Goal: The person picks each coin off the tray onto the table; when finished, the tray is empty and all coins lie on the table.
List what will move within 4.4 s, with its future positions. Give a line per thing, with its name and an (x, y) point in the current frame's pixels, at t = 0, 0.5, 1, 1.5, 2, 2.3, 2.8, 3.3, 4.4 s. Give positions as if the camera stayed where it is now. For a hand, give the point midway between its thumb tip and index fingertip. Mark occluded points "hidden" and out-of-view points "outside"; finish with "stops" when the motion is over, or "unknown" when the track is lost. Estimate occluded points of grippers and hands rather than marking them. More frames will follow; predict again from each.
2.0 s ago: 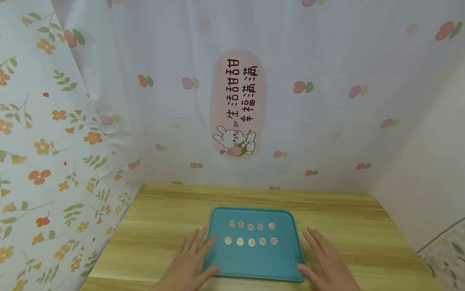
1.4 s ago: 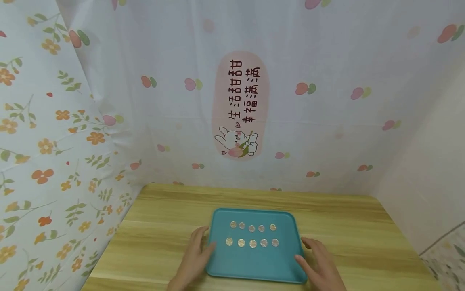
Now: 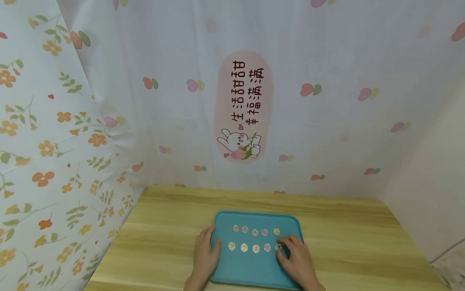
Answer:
silver coin: (278, 247) (278, 247) (279, 249) (279, 248) (279, 246) (279, 247) (280, 245) (288, 240) (313, 234)
right hand: (280, 248) (279, 249) (281, 250) (281, 250) (280, 248) (278, 248) (280, 246) (288, 239) (317, 232)

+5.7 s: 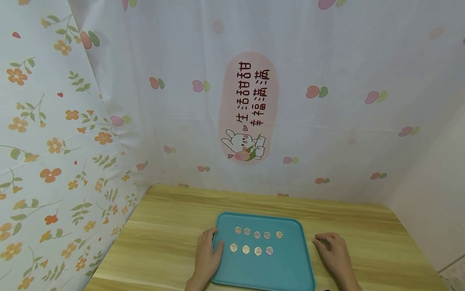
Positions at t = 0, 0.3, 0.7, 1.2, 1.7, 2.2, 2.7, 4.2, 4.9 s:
right hand: (318, 240) (318, 239) (321, 235) (306, 222) (283, 225) (280, 235) (281, 235) (278, 234) (278, 234)

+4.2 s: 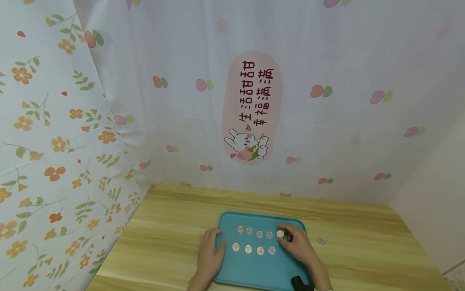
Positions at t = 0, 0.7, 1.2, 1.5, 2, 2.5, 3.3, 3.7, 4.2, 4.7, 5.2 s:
gold coin: (280, 234) (280, 234) (278, 234) (277, 233) (279, 233) (278, 234) (282, 230) (303, 230) (333, 237) (333, 242) (335, 241)
right hand: (280, 234) (280, 234) (280, 235) (279, 236) (280, 235) (279, 235) (285, 229) (306, 228) (337, 236) (337, 240) (339, 241)

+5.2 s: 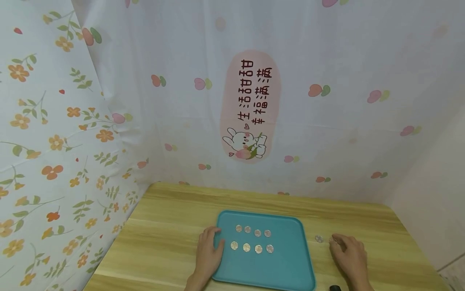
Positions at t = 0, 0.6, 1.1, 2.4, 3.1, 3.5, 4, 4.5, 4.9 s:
right hand: (336, 239) (338, 237) (343, 235) (285, 241) (270, 250) (271, 251) (269, 250) (269, 254) (268, 255)

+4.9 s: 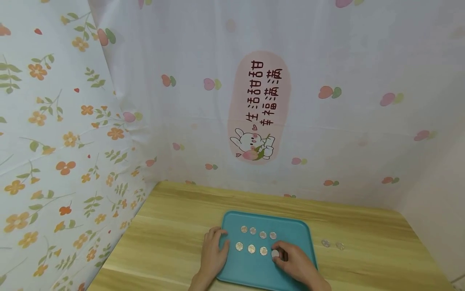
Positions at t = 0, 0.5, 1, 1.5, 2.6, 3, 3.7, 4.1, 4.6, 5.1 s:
silver coin: (275, 254) (275, 254) (279, 250) (294, 243) (326, 243) (344, 245) (355, 248) stops
right hand: (274, 257) (274, 258) (280, 252) (295, 244) (330, 239) (350, 244) (362, 247) stops

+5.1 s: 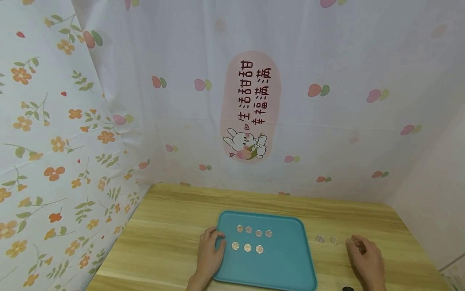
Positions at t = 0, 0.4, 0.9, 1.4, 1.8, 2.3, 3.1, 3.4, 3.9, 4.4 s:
right hand: (355, 239) (355, 240) (356, 239) (356, 239) (358, 238) (334, 225) (270, 223) (269, 229) (270, 234) (271, 236)

